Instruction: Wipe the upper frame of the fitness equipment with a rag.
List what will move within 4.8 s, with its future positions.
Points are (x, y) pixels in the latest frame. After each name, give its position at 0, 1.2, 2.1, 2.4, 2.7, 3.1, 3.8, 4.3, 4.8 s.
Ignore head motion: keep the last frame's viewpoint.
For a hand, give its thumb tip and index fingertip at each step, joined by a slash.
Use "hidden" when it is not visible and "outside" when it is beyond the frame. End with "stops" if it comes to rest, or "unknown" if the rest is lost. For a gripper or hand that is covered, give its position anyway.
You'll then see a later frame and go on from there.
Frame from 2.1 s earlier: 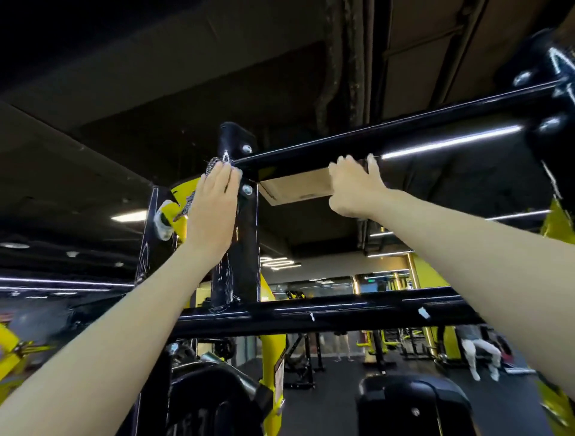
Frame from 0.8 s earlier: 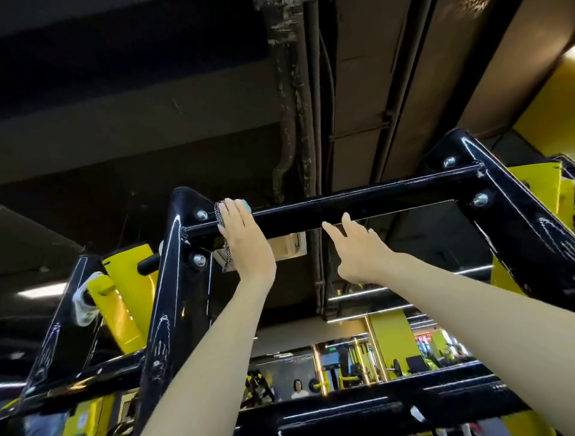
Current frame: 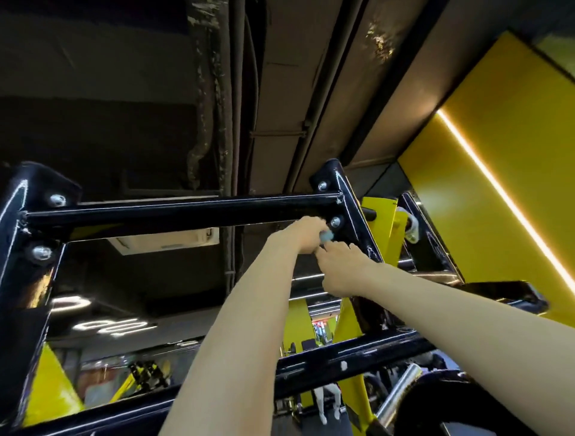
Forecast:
blue-green woven rag: (325, 237) hidden outside outside outside outside outside outside outside

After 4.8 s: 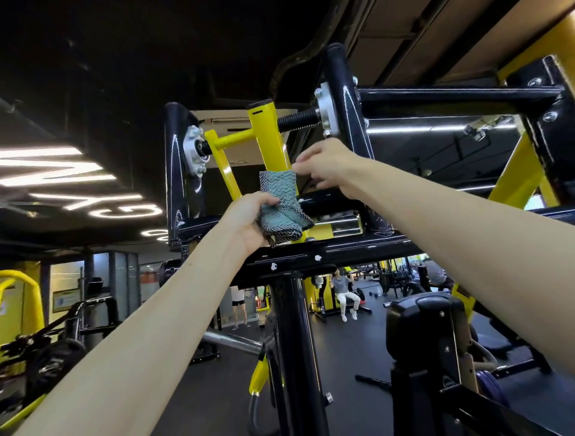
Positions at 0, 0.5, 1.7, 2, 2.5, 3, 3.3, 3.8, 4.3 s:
blue-green woven rag: (282, 210) (300, 197) (355, 184) (352, 185) (310, 202) (332, 197) (333, 192) (326, 196) (276, 216)
left hand: (277, 207)/(280, 199) (301, 181)/(306, 179) (344, 211)/(353, 177) (335, 200)/(356, 183) (303, 191)/(328, 181) (321, 183)/(345, 178) (320, 182)/(344, 178) (320, 192)/(341, 180) (268, 210)/(275, 202)
right hand: (291, 163)/(297, 161) (290, 161)/(292, 157) (357, 172)/(372, 164) (360, 173)/(373, 164) (361, 174)/(371, 163) (361, 175)/(371, 166) (360, 175)/(367, 169) (357, 175)/(365, 170) (355, 198)/(338, 162)

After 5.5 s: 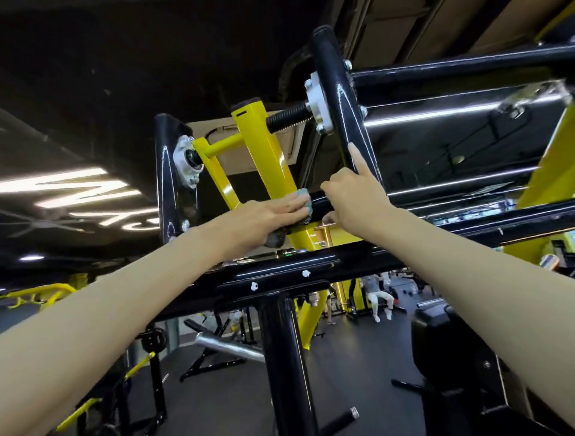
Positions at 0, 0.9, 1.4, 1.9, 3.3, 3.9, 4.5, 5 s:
blue-green woven rag: (290, 219) (263, 226) (233, 233) (233, 226) (243, 226) (214, 232) stops
left hand: (257, 224)/(307, 202) (250, 220)/(281, 197) (223, 219)/(253, 206) (211, 227)/(243, 216) (240, 214)/(269, 206) (194, 237)/(222, 225) unknown
right hand: (320, 212)/(333, 195) (322, 216)/(321, 167) (287, 220)/(307, 185) (274, 232)/(292, 203) (275, 228)/(293, 194) (264, 232)/(285, 199) (247, 239)/(248, 218) (247, 241)/(248, 216)

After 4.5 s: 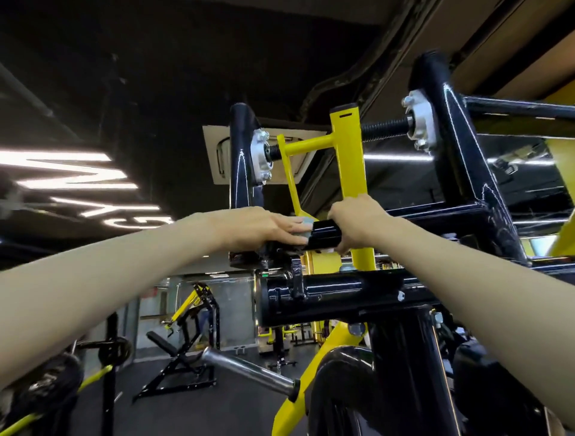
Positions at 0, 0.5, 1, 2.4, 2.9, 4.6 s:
blue-green woven rag: (295, 231) (295, 229) (269, 242) (248, 247) (261, 232) (439, 226)
right hand: (332, 246)/(333, 224) (331, 248)/(330, 221) (331, 248)/(328, 218) (331, 253)/(330, 224) (389, 216)/(387, 184) (457, 194)/(430, 190)

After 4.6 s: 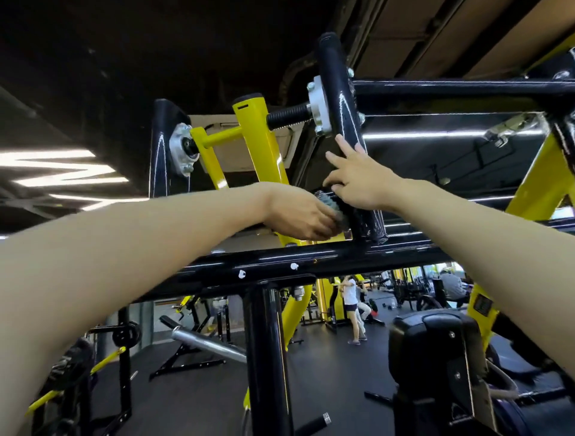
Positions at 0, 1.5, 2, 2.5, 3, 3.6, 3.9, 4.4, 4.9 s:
blue-green woven rag: (331, 209) (132, 222) (120, 225) (80, 337) outside outside outside outside outside
left hand: (276, 257)/(287, 252) (133, 198)/(162, 201) (149, 187)/(162, 163) (45, 310)/(97, 276) outside outside outside outside outside
right hand: (330, 179)/(316, 175) (245, 214)/(236, 196) (115, 240)/(145, 196) (40, 401)/(113, 252) (103, 432)/outside (171, 406)/outside outside outside outside

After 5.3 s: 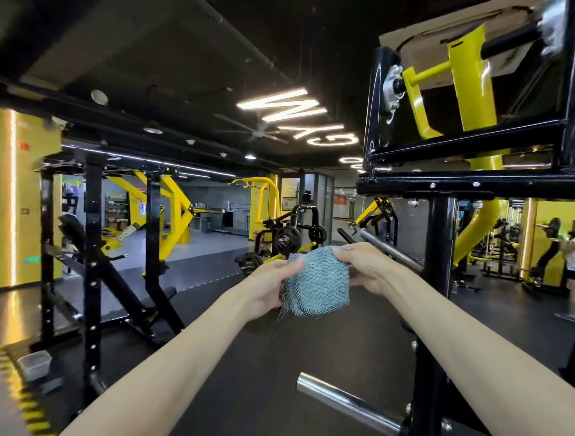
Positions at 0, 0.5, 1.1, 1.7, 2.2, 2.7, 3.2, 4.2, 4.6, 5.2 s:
blue-green woven rag: (317, 281) (319, 236) (367, 239) (416, 258) (413, 221) (461, 176) (470, 179) (459, 173) (441, 173) (411, 173)
left hand: (305, 265)/(309, 268) (312, 241)/(308, 215) (335, 237)/(351, 231) (373, 251)/(396, 245) (417, 205)/(406, 207) (433, 191)/(446, 182) (455, 194)/(462, 185) (462, 190)/(463, 186) (448, 188)/(447, 184) (411, 190)/(413, 185)
right hand: (332, 250)/(321, 256) (338, 259)/(340, 204) (391, 238)/(389, 232) (446, 238)/(436, 248) (505, 202)/(494, 185) (485, 210)/(503, 164) (481, 203)/(503, 172) (485, 202)/(508, 174) (478, 198)/(504, 166) (457, 188)/(466, 168)

